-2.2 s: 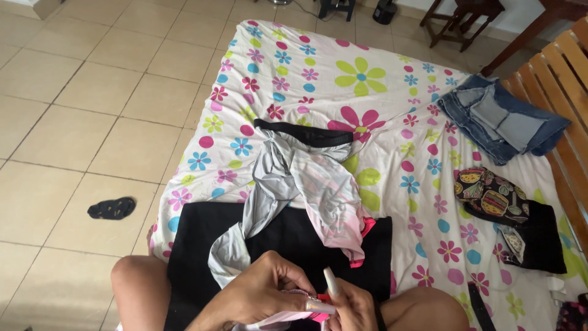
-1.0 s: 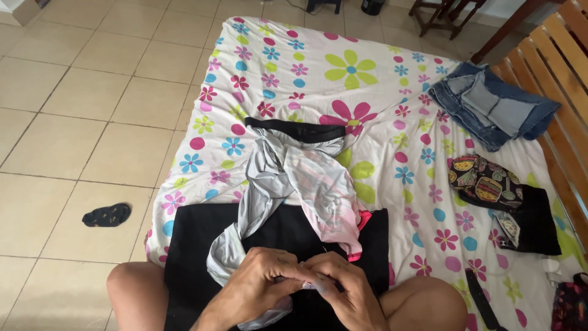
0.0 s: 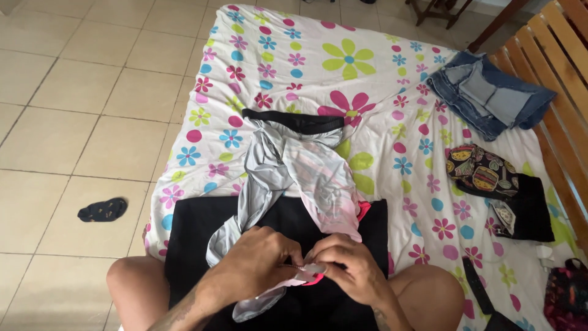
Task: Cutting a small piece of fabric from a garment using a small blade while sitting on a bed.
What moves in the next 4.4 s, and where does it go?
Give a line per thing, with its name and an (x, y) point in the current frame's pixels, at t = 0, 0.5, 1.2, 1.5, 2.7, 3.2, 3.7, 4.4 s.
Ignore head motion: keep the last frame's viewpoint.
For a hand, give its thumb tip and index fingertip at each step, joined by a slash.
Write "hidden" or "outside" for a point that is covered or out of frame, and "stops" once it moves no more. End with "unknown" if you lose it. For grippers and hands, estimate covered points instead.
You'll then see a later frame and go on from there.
grey and pink leggings with black waistband: (288, 186) (291, 187) (304, 196) (304, 183) (292, 180) stops
left hand: (311, 275)/(300, 273) (301, 263)/(299, 263) (245, 149)/(243, 145) (286, 128)/(288, 114) (279, 260)/(284, 274) (280, 256)/(283, 273) (283, 254)/(285, 274) (289, 277)/(275, 262)
right hand: (316, 265)/(312, 263) (311, 256)/(307, 258) (400, 294)/(387, 285) (303, 266)/(301, 270) (291, 260)/(294, 271) (291, 263)/(286, 266) (296, 257)/(290, 269) (292, 255)/(292, 274)

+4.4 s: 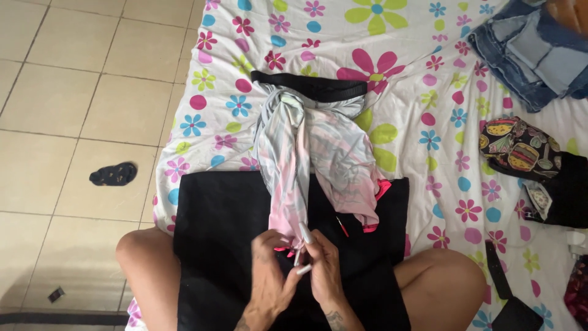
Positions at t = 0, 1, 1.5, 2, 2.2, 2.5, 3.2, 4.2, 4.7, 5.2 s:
small red-handled blade: (343, 227) hidden hidden hidden hidden hidden (338, 230) (324, 265) (320, 263) (319, 262)
left hand: (303, 264)/(288, 245) (288, 260)/(287, 247) (285, 248)/(284, 259) (294, 251)/(290, 248) (295, 254)/(298, 253) (294, 253)/(292, 256) (290, 250)/(287, 254) (307, 253)/(302, 255) stops
right hand: (305, 237)/(305, 256) (317, 238)/(306, 221) (301, 228)/(302, 230) (299, 230)/(307, 234) (302, 228)/(311, 231) (302, 227)/(313, 229) (339, 232)/(348, 230) (330, 271)/(330, 265) (326, 269)/(325, 266) (330, 271)/(328, 274)

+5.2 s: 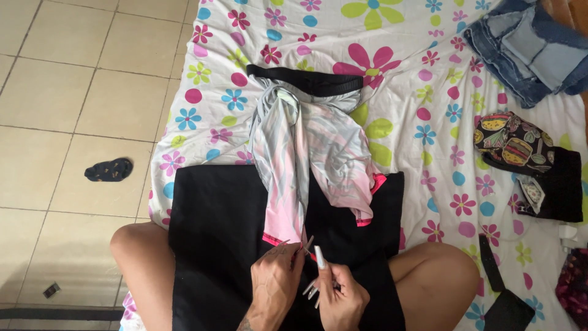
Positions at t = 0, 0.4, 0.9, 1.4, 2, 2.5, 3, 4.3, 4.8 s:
right hand: (324, 265)/(322, 268) (327, 263)/(324, 271) (322, 264)/(324, 261) (307, 267)/(317, 270) (306, 265)/(315, 267) (307, 268)/(316, 271) (303, 268)/(312, 272) (302, 267)/(310, 276) (302, 267)/(309, 276)

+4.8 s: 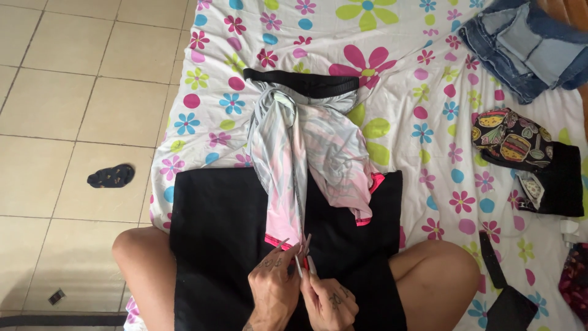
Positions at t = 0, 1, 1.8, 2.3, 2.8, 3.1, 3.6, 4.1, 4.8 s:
small red-handled blade: (305, 262) (305, 263) (307, 262) (306, 260) (308, 253) (332, 241) (335, 250) (317, 255) (292, 263)
left hand: (298, 252)/(298, 247) (302, 253)/(298, 247) (299, 252)/(299, 244) (300, 252)/(298, 256) (305, 257)/(303, 255) (302, 254)/(299, 252) (298, 251)/(296, 245) (277, 245)/(279, 239) (291, 243)/(282, 265)
right hand: (302, 266)/(309, 276) (303, 267)/(310, 272) (303, 264)/(312, 269) (305, 263)/(312, 267) (307, 257)/(312, 266) (342, 257)/(339, 261) (336, 251)/(338, 242) (307, 265)/(329, 262) (322, 262)/(325, 257)

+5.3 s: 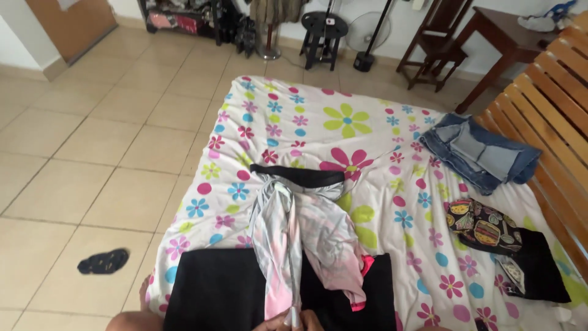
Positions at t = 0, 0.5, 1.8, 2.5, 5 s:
right hand: (294, 312)/(297, 319) (290, 305)/(292, 307) (289, 324)/outside (302, 306)/(304, 309) unknown

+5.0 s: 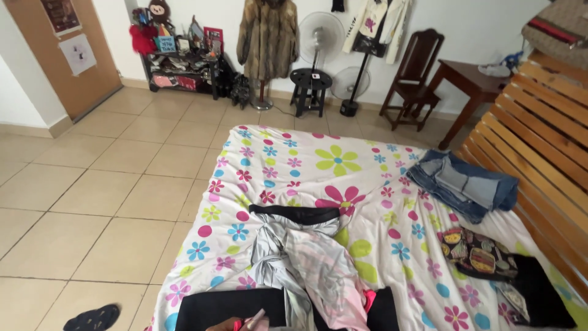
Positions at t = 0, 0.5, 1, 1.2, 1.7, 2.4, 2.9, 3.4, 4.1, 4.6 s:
grey and pink leggings with black waistband: hidden hidden (301, 271) (298, 267) (294, 260) (294, 264) (295, 265) (296, 265) (294, 264) (291, 266)
small red-handled blade: hidden hidden hidden (371, 299) outside (327, 311) (314, 317) (315, 309) outside outside

